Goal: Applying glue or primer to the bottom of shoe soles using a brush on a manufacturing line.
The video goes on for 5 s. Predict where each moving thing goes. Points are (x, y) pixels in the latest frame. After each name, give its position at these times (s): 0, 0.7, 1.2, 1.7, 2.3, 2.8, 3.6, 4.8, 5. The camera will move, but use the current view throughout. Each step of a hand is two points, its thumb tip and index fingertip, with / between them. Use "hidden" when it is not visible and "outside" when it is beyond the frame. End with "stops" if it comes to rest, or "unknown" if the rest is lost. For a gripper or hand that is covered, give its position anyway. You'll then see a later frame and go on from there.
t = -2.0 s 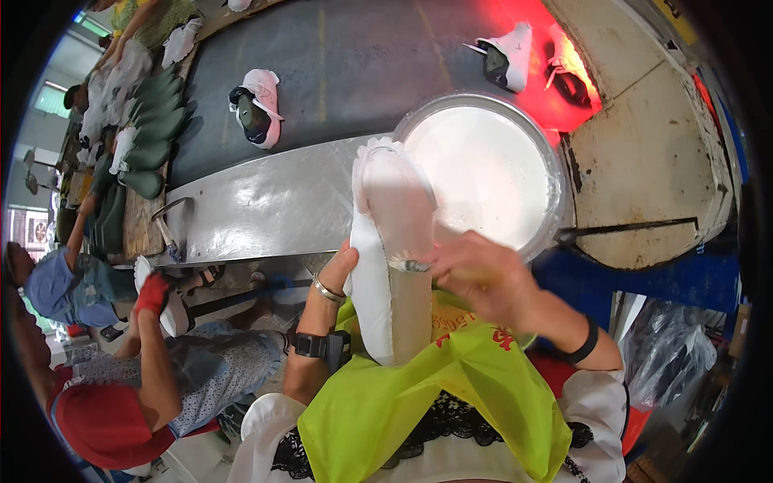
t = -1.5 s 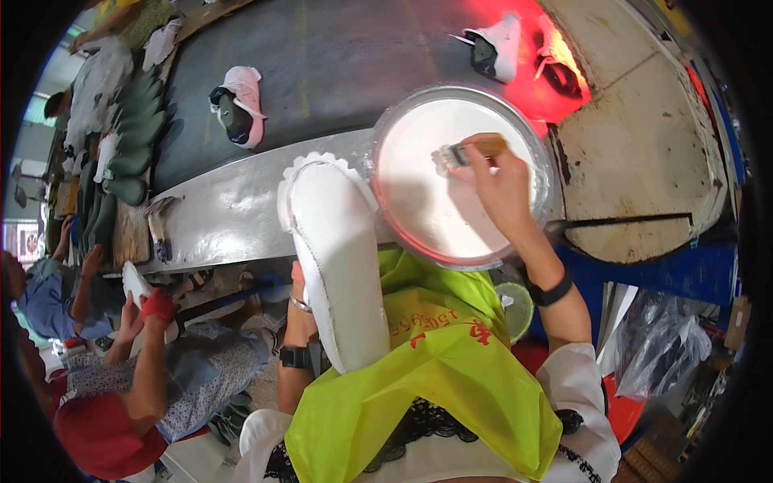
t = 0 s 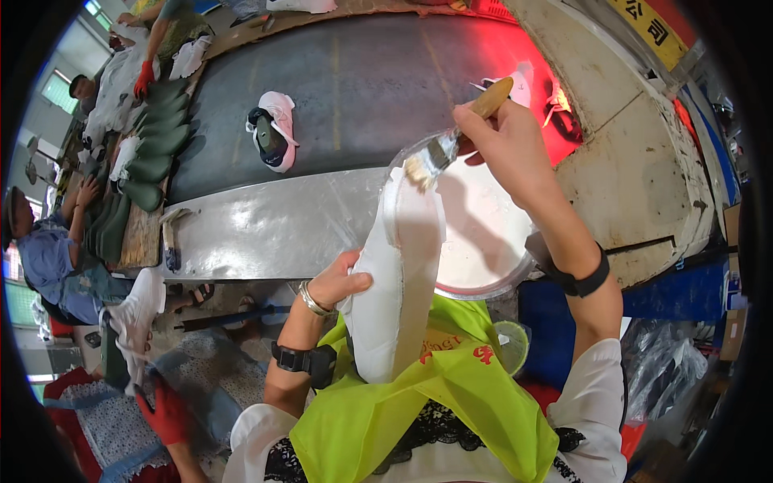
wooden-handled glue brush: (457, 133) (435, 177) (397, 142) (409, 171) (441, 154) (552, 237) (525, 222) (516, 260) (496, 227)
white sneaker on green last: (399, 275) (373, 274) (370, 272) (376, 272) (374, 268) (401, 70) (452, 87) stops
white sneaker on green last: (274, 130) (274, 130) (274, 130) (274, 130) (274, 130) (274, 130) (299, 75) (262, 221) (277, 210)
left hand: (372, 279)/(391, 257) (339, 290)/(367, 262) (342, 289)/(371, 263) (340, 285)/(372, 255) (333, 280)/(360, 251) (382, 48)/(379, 62) (321, 127)/(274, 123) (278, 231)/(240, 213) (289, 240)/(246, 208)
right hand: (458, 109)/(459, 121) (435, 179)/(433, 178) (402, 148)/(397, 147) (412, 186)/(405, 173) (432, 158)/(435, 164) (559, 233)/(554, 230) (536, 212)/(530, 213) (526, 248)/(518, 242) (501, 219)/(498, 217)

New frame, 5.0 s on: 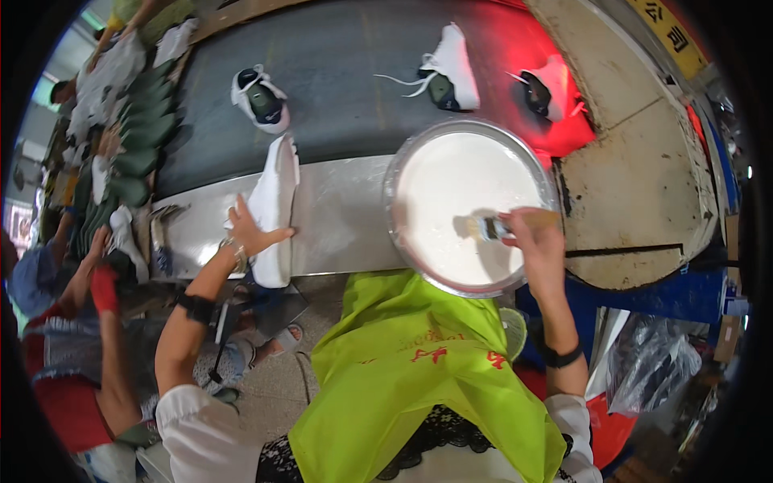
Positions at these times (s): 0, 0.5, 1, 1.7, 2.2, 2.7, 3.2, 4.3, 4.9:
wooden-handled glue brush: (510, 225) (478, 179) (462, 193) (449, 169) (462, 142) (450, 143) (439, 160) (424, 274) (394, 198)
white sneaker on green last: (274, 211) (318, 245) (379, 259) (389, 256) (394, 266) (387, 268) (370, 266) (359, 267) (369, 273)
left hand: (285, 234)/(237, 201) (319, 287)/(315, 259) (385, 306)/(360, 259) (389, 308)/(356, 253) (396, 314)/(355, 256) (384, 317)/(347, 261) (363, 316)/(337, 263) (357, 319)/(336, 264) (368, 317)/(331, 264)
right hand: (516, 217)/(512, 214) (472, 179)/(476, 178) (469, 182)/(460, 178) (447, 185)/(442, 178) (461, 136)/(455, 137) (451, 136)/(446, 138) (442, 172)/(437, 164) (424, 272)/(416, 257) (393, 200)/(390, 192)

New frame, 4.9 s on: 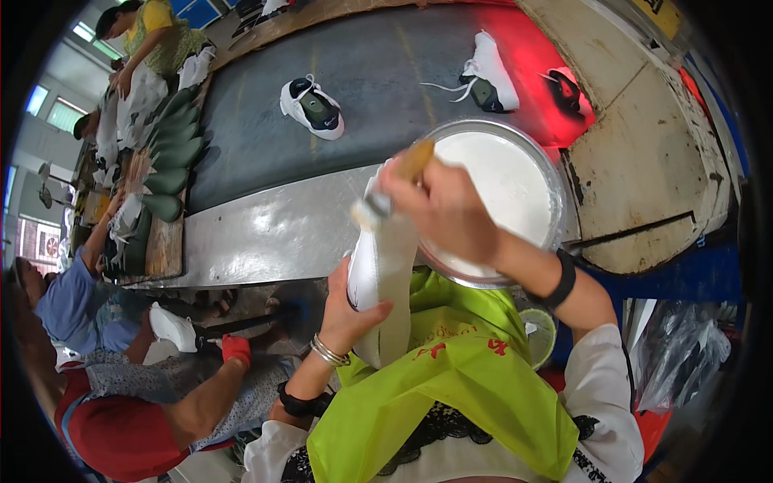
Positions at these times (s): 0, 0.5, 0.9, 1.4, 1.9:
wooden-handled glue brush: (394, 185) (435, 213) (547, 194) (536, 169) (526, 190)
white sneaker on green last: (384, 263) (361, 215) (419, 64) (458, 74) (458, 74)
white sneaker on green last: (312, 107) (312, 107) (312, 107) (312, 107) (276, 111)
left hand: (385, 305)/(350, 258) (358, 245)/(340, 210) (437, 58)/(404, 58) (393, 83)/(356, 59) (287, 121)/(282, 144)
right hand: (391, 186)/(391, 181) (436, 212)/(431, 203) (544, 193)/(540, 186) (546, 165)/(543, 163) (535, 187)/(531, 178)

